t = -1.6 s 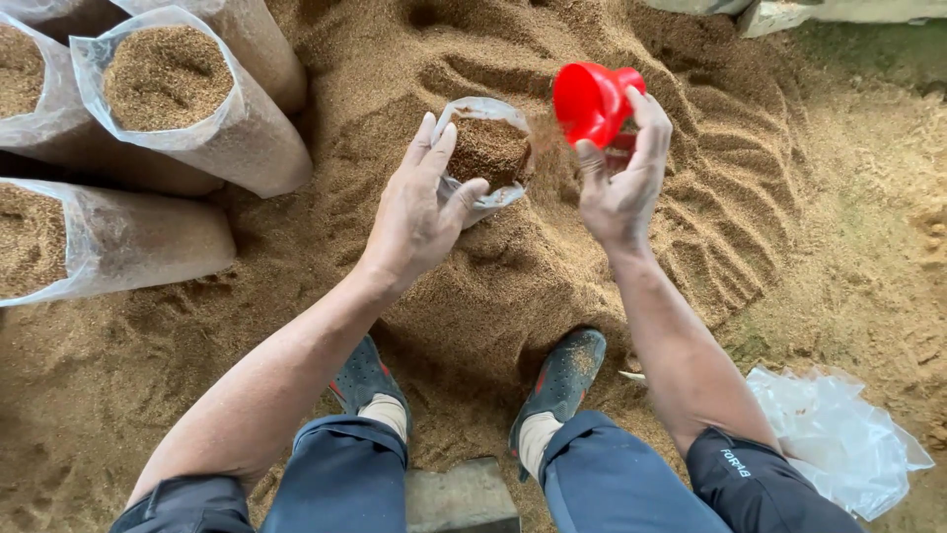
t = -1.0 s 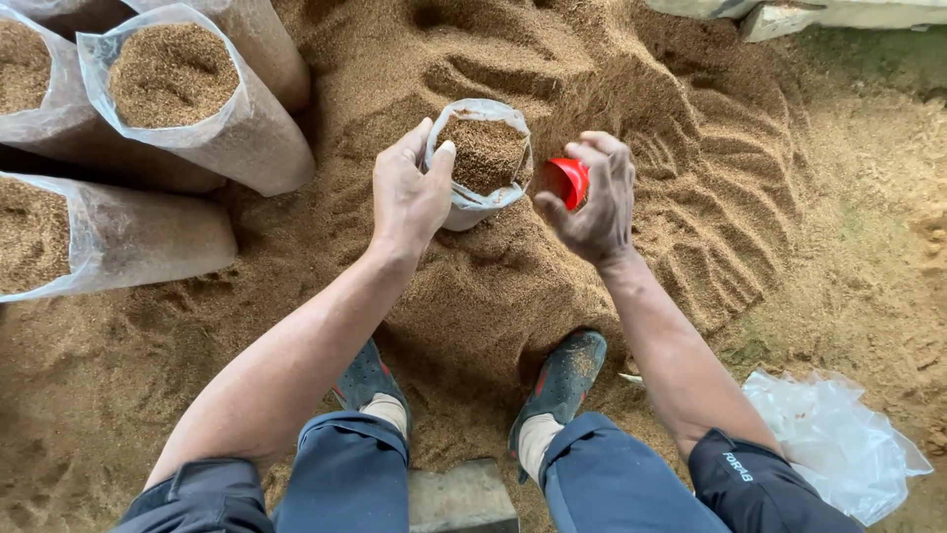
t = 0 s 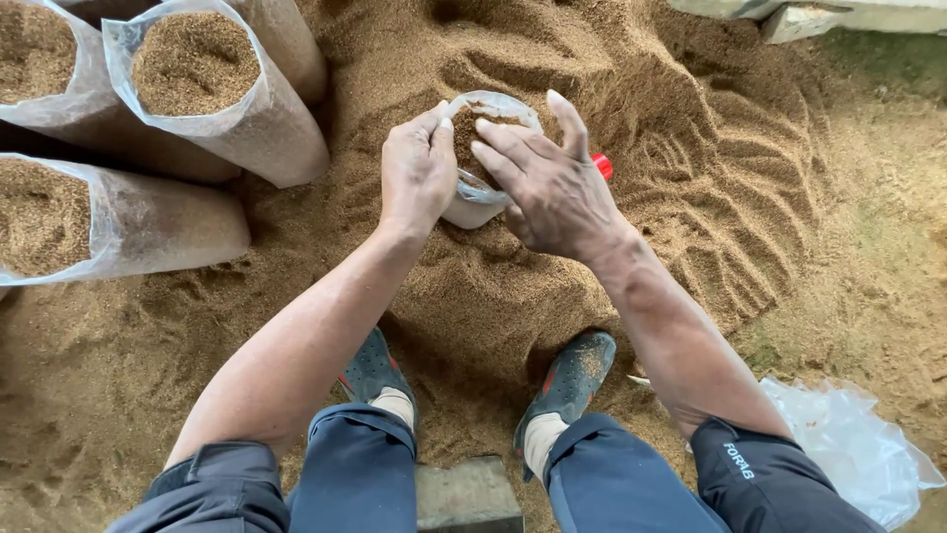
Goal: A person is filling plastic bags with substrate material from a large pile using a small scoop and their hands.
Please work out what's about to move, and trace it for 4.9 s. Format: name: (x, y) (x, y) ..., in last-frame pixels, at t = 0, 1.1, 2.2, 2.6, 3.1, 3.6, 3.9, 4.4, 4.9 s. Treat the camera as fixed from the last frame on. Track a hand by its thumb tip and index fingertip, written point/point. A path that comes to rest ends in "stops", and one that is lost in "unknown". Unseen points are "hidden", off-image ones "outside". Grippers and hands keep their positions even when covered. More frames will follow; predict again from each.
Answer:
red plastic funnel scoop: (598, 167) (598, 167) (598, 167) (598, 167) (598, 167) (598, 167) (598, 167) (585, 175) (638, 141)
left hand: (447, 119)/(455, 102) (438, 128)/(455, 123) (462, 157)/(466, 125) (444, 141)/(471, 148) (442, 139)/(452, 115) (431, 134)/(440, 113) (447, 143)/(430, 111) (504, 191)/(419, 98) (474, 215)/(443, 117)
right hand: (503, 199)/(477, 144) (481, 184)/(484, 191) (520, 178)/(514, 181) (509, 218)/(475, 176) (523, 208)/(502, 156) (513, 227)/(495, 171) (612, 114)/(608, 104) (575, 187)/(585, 157) (614, 155)/(646, 131)

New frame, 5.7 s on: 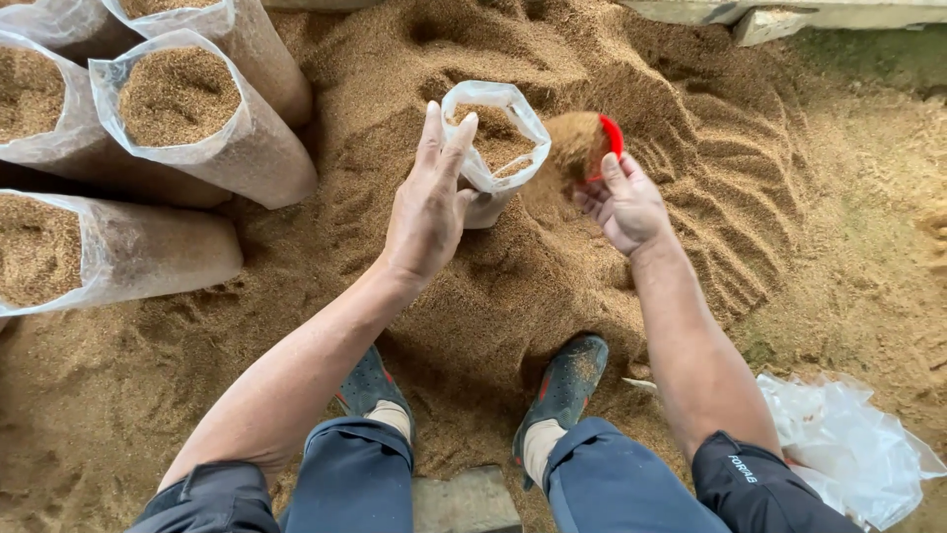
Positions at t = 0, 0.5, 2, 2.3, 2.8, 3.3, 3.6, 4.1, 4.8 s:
red plastic funnel scoop: (604, 147) (541, 104) (573, 174) stops
clear plastic bag of substrate: (491, 148) (494, 154) (464, 163) stops
left hand: (473, 192)/(475, 116) (471, 198)/(468, 108) (439, 178)/(405, 133) (439, 147)/(426, 123) (428, 164)/(432, 141) (423, 162)/(422, 117) (448, 176)/(414, 147) (424, 156)/(432, 133) (426, 171)/(415, 138)
right hand: (609, 156)/(601, 154) (528, 144)/(565, 80) (458, 218)/(446, 177) (458, 218)/(442, 168) (479, 203)/(479, 200) (473, 226)/(443, 187) (496, 190)/(496, 185) (475, 209)/(459, 188) (481, 239)/(452, 165)

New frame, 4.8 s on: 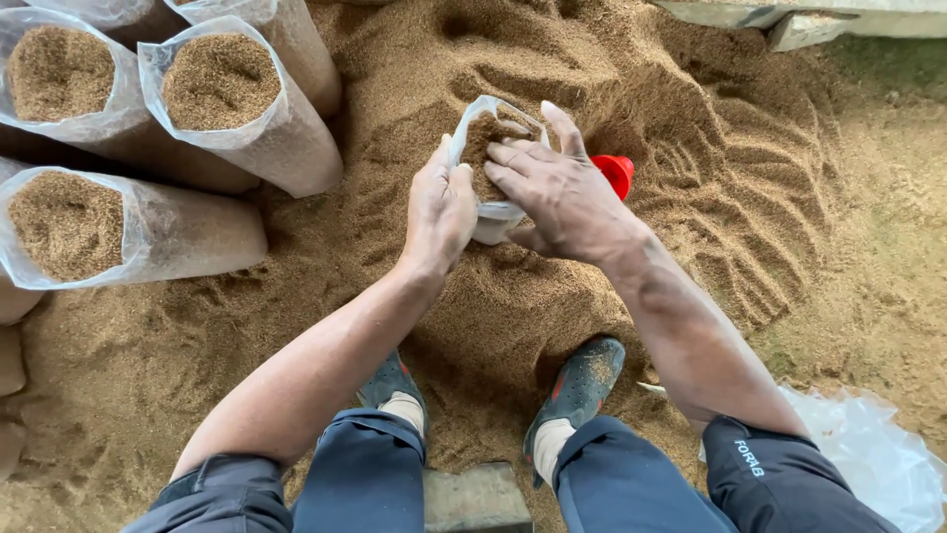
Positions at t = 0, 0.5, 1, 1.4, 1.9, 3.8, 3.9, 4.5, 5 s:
red plastic funnel scoop: (611, 176) (611, 176) (621, 131) (758, 113) (714, 35) outside outside outside (790, 43)
left hand: (460, 168)/(449, 134) (472, 148)/(441, 135) (485, 144)/(444, 122) (472, 181)/(435, 143) (463, 194)/(435, 157) (253, 334)/(304, 272) (266, 274)/(265, 224) (293, 341)/(293, 278) (371, 340)/(368, 252)
right hand: (510, 238)/(486, 163) (600, 194)/(628, 152) (632, 161)/(643, 139) (735, 147)/(765, 146) (657, 100)/(683, 80) (663, 47)/(681, 47) (639, 49)/(660, 45) (702, 80)/(708, 57) (716, 130)/(749, 110)

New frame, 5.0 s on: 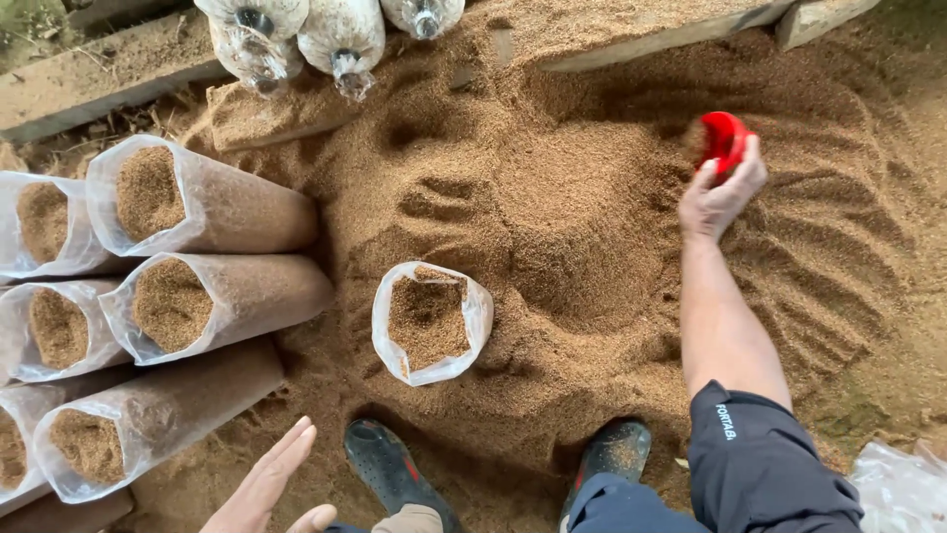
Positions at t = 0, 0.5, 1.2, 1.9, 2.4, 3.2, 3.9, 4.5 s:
red plastic funnel scoop: (722, 144) (572, 190) (750, 390) (556, 242) (693, 277) (596, 313) (412, 366) (509, 303)
left hand: (329, 515)/(314, 431) outside/(351, 446) outside outside (351, 532)/(335, 445) (387, 355)/(385, 316) (396, 336)/(400, 301) (381, 357)/(358, 318)
right hand: (718, 163)/(754, 138) (572, 197)/(588, 166) (745, 395)/(784, 401) (558, 243)/(593, 214) (677, 267)/(714, 254) (615, 296)/(610, 289) (457, 329)/(469, 275) (546, 287)/(553, 262)

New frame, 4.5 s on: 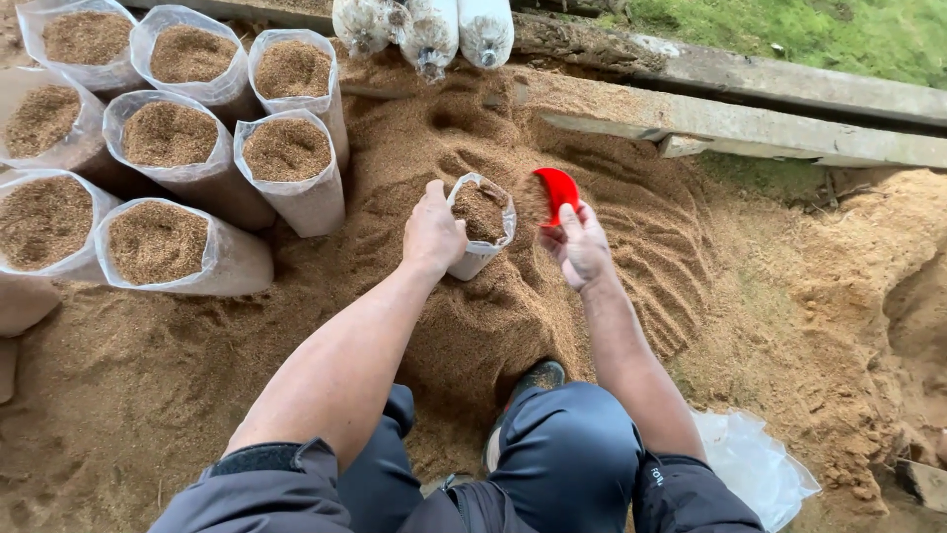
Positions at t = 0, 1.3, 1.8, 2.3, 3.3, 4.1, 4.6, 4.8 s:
red plastic funnel scoop: (555, 200) (556, 230) stops
left hand: (457, 223)/(444, 197) (443, 222)/(453, 215) (457, 215)/(454, 214) (455, 205)/(458, 206) (458, 205)/(450, 203) (454, 197)/(444, 191) (450, 204)/(448, 212) (458, 209)/(436, 207)
right hand: (565, 208)/(564, 201) (471, 253)/(466, 209) (474, 250)/(474, 248) (478, 261)/(474, 232) (490, 251)/(479, 225) (493, 261)/(477, 216) (485, 257)/(476, 238) (487, 255)/(481, 236)

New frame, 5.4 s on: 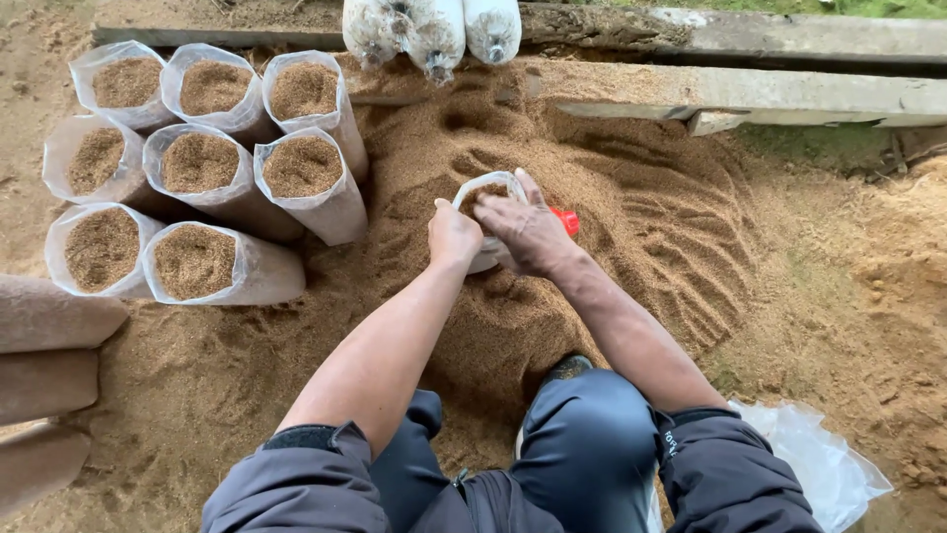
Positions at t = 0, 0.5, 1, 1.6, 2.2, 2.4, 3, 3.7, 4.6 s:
red plastic funnel scoop: (564, 224) (564, 224) (554, 229) (544, 196) (528, 188) (564, 185) (548, 236) hidden (559, 228)
left hand: (455, 220)/(435, 207) (464, 210)/(424, 203) (467, 223)/(442, 217) (478, 215)/(471, 224) (476, 217)/(462, 223) (476, 218)/(462, 219) (461, 210)/(452, 202) (472, 217)/(465, 221) (461, 216)/(463, 218)
right hand: (495, 258)/(478, 217) (551, 194)/(556, 185) (545, 235)/(556, 220) (558, 198)/(570, 175) (539, 201)/(559, 180) (573, 195)/(592, 184) (535, 227)/(563, 196) (501, 245)/(511, 242) (503, 251)/(470, 223)

